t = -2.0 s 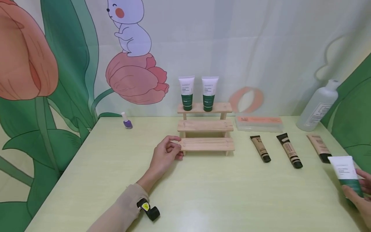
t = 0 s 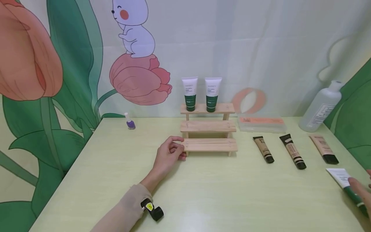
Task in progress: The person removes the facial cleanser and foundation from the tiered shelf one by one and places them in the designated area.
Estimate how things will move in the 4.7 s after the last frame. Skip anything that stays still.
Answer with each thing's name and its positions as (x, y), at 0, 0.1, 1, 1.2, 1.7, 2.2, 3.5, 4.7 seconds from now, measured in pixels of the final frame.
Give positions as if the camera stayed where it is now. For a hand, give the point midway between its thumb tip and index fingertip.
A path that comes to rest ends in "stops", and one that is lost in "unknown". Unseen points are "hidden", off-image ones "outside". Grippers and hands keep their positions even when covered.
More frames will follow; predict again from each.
white and green facial cleanser tube: (212, 95) (212, 95) (212, 95) (212, 95) (212, 95) (212, 94) (227, 92) (299, 98)

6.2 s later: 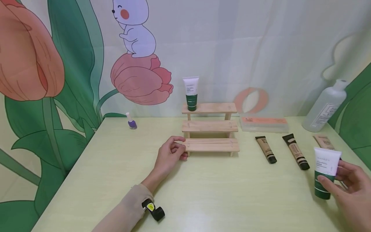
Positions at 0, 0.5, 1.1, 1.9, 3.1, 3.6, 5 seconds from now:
white and green facial cleanser tube: (325, 173) (329, 192) (322, 196) (324, 196) hidden hidden (316, 197)
right hand: (315, 162) (316, 177) (314, 181) (319, 182) (264, 112) (229, 95) (193, 95)

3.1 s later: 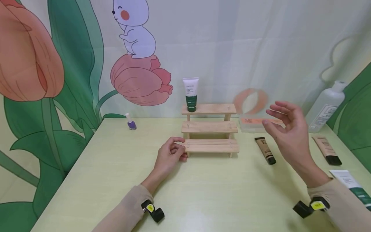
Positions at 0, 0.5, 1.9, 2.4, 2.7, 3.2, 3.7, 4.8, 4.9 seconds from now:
white and green facial cleanser tube: (191, 95) (191, 95) (192, 94) (191, 94) (194, 94) (216, 85) (245, 82) (294, 117) (295, 123)
right hand: (263, 113) (229, 96) (193, 95) (192, 96) (195, 94) (215, 88) (241, 85) (285, 119) (286, 125)

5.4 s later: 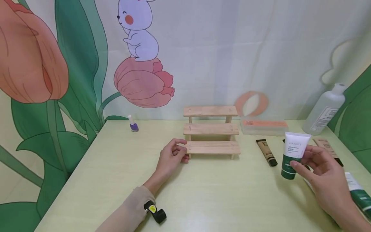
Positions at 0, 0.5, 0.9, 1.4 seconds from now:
white and green facial cleanser tube: (293, 155) (287, 179) (285, 188) hidden
right hand: (286, 152) (280, 171) (279, 176) unknown

